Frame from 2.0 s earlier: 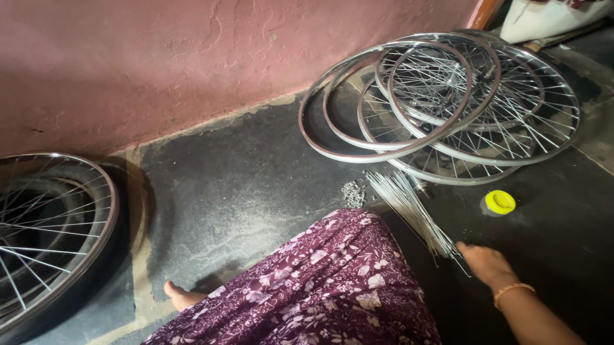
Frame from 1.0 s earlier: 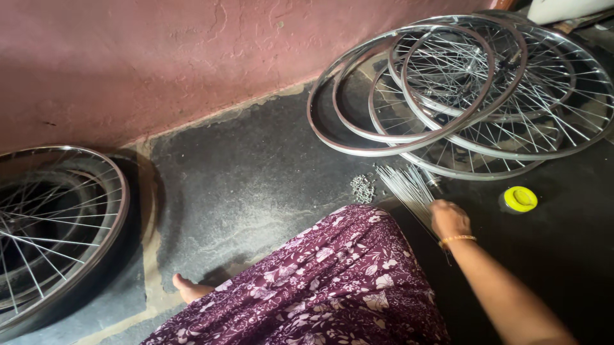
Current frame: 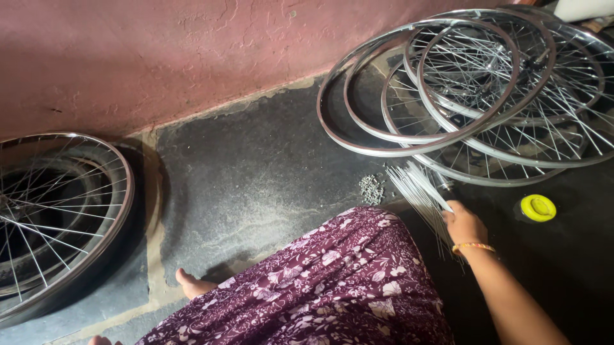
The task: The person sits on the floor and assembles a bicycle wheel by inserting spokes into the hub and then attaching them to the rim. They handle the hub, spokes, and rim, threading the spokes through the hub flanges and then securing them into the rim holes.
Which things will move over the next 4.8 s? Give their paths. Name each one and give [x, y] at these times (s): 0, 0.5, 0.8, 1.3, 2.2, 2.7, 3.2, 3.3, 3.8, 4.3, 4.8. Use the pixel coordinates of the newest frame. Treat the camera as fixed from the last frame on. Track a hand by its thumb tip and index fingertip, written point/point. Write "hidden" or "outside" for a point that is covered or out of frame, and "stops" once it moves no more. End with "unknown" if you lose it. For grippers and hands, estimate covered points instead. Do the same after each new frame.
silver wheel hub: hidden [188, 280] [129, 217] [176, 188] outside [257, 260] [257, 265] [256, 265] [272, 265] [168, 152] [151, 157]
small bunch of steel spokes: [436, 196] [290, 163] [231, 170] [253, 181] [262, 157] [275, 170] [267, 180] [266, 180] [260, 173] [240, 178] [235, 188]
left hand: [191, 261]/[193, 267] [201, 269]/[200, 268] [164, 199]/[164, 196] [205, 170]/[203, 166] outside [281, 242]/[285, 242] [274, 248]/[281, 248] [275, 249]/[277, 248] [273, 253]/[280, 235] [189, 141]/[181, 133] [178, 139]/[170, 142]
right hand: [442, 208]/[445, 203] [314, 191]/[309, 195] [261, 201]/[253, 204] [270, 199]/[263, 194] [277, 182]/[270, 183] [279, 179]/[269, 183] [272, 183]/[260, 189] [272, 184]/[260, 189] [267, 189]/[257, 193] [258, 200]/[249, 205] [255, 205]/[246, 208]

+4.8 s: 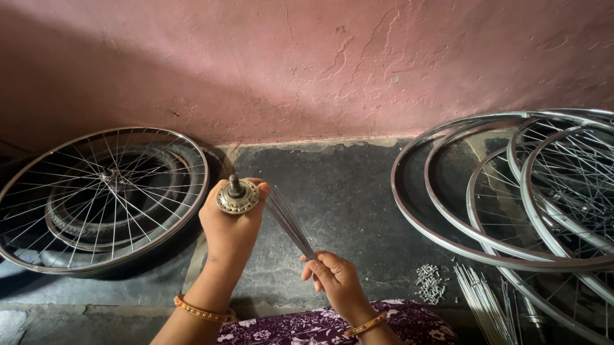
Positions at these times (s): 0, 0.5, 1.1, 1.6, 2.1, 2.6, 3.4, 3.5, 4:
silver wheel hub: [238, 197] [87, 276] [310, 338] [302, 337] outside outside outside outside [229, 288]
small bunch of steel spokes: [298, 238] [304, 223] [316, 255] [312, 258] [335, 236] [354, 248] [344, 215] [344, 216] [353, 261]
left hand: [265, 187]/[257, 188] [153, 223]/[142, 222] [319, 338]/[321, 335] outside/[321, 344] outside outside outside outside [236, 281]/[241, 280]
right hand: [311, 262]/[302, 262] [314, 257]/[306, 257] [320, 256]/[309, 260] [313, 263]/[303, 269] [329, 234]/[322, 234] [348, 234]/[344, 232] [348, 204]/[348, 201] [349, 213]/[349, 211] [345, 261]/[349, 259]

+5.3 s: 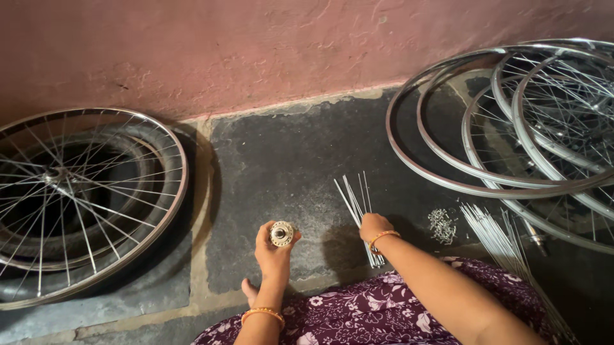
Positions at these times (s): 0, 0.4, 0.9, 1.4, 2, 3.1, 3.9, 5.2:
silver wheel hub: [281, 234] [278, 227] [267, 224] [273, 226] [281, 227] [273, 218] [255, 218] [274, 221]
single steel spoke: hidden hidden hidden hidden hidden [352, 209] [328, 266] [297, 241]
left hand: [296, 236]/[280, 223] [292, 231]/[273, 219] [283, 224]/[263, 217] [286, 225]/[268, 217] [287, 231]/[277, 218] [282, 224]/[266, 206] [265, 224]/[251, 211] [279, 230]/[268, 214]
right hand: [361, 229]/[365, 227] [353, 212]/[355, 202] [362, 313]/[364, 293] [353, 317]/[351, 301] [355, 221]/[350, 212] [364, 224]/[356, 222] [377, 327]/[372, 309] [370, 231]/[372, 232]

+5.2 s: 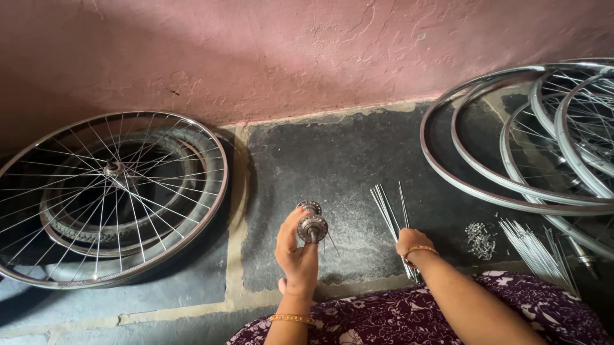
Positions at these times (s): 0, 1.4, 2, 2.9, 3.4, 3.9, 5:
silver wheel hub: [311, 222] [304, 219] [316, 223] [314, 223] [312, 221] [313, 221] [325, 227]
single steel spoke: hidden [356, 282] [341, 258] hidden hidden hidden hidden
single steel spoke: hidden hidden hidden hidden hidden [410, 236] [339, 231]
left hand: [314, 231]/[306, 214] [308, 230]/[299, 210] [313, 239]/[316, 217] [319, 232]/[310, 211] [313, 232]/[305, 211] [317, 232]/[295, 216] [326, 236]/[318, 224]
right hand: [399, 241]/[400, 243] [384, 337]/[385, 328] [356, 284]/[350, 261] [393, 242]/[397, 239] [394, 230]/[397, 225] [424, 316]/[416, 293] [366, 255]/[364, 225]

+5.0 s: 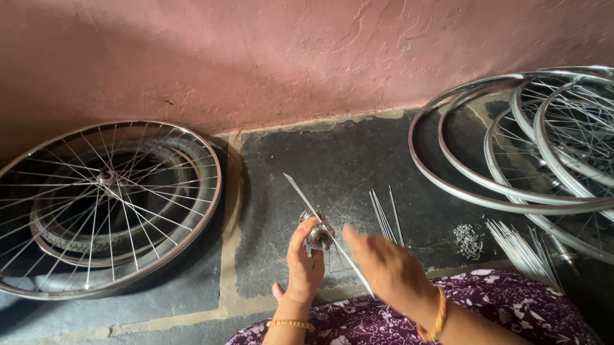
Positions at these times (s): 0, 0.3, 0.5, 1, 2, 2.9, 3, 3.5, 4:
silver wheel hub: [317, 231] [341, 243] [359, 255] [363, 250] [289, 221] [290, 214] [292, 214] [299, 214] [328, 224]
single steel spoke: [330, 235] [345, 232] hidden hidden hidden hidden hidden hidden hidden
left hand: [317, 240]/[309, 228] [340, 255]/[335, 237] [351, 273]/[356, 250] [363, 280]/[352, 245] [301, 248]/[285, 226] [291, 234]/[284, 217] [292, 235]/[285, 217] [293, 241]/[289, 218] [325, 257]/[321, 227]
right hand: [356, 258]/[353, 228] [348, 278]/[359, 213] [348, 271]/[354, 221] [354, 257]/[363, 229] [381, 227]/[387, 208] [395, 234]/[401, 225] [397, 236]/[405, 225] [394, 238]/[396, 225] [377, 212]/[368, 223]

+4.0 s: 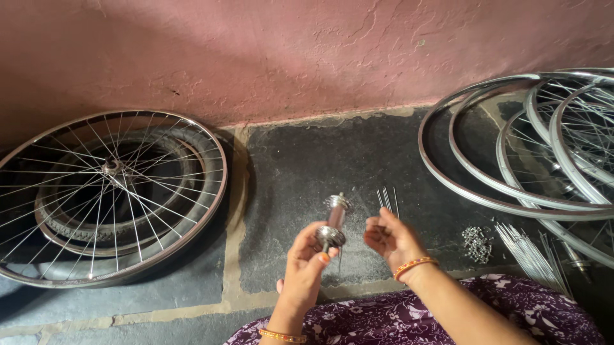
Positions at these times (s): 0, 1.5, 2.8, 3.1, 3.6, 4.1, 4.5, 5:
silver wheel hub: [334, 221] [324, 216] [305, 212] [307, 211] [319, 213] [322, 215] [318, 214] [310, 214]
single steel spoke: hidden hidden [346, 273] [341, 267] [293, 201] [297, 202] [290, 203] [283, 204]
single steel spoke: hidden hidden hidden hidden hidden hidden [389, 218] [371, 270]
left hand: [330, 254]/[327, 224] [326, 242]/[319, 216] [318, 237]/[297, 225] [322, 239]/[300, 225] [331, 245]/[308, 226] [332, 245]/[312, 224] [330, 243]/[304, 220] [324, 240]/[300, 221]
right hand: [383, 211]/[373, 222] [429, 197]/[423, 186] [365, 332]/[370, 330] [354, 331]/[359, 315] [383, 230]/[383, 220] [399, 252]/[402, 253] [389, 225]/[389, 218] [411, 339]/[403, 324]

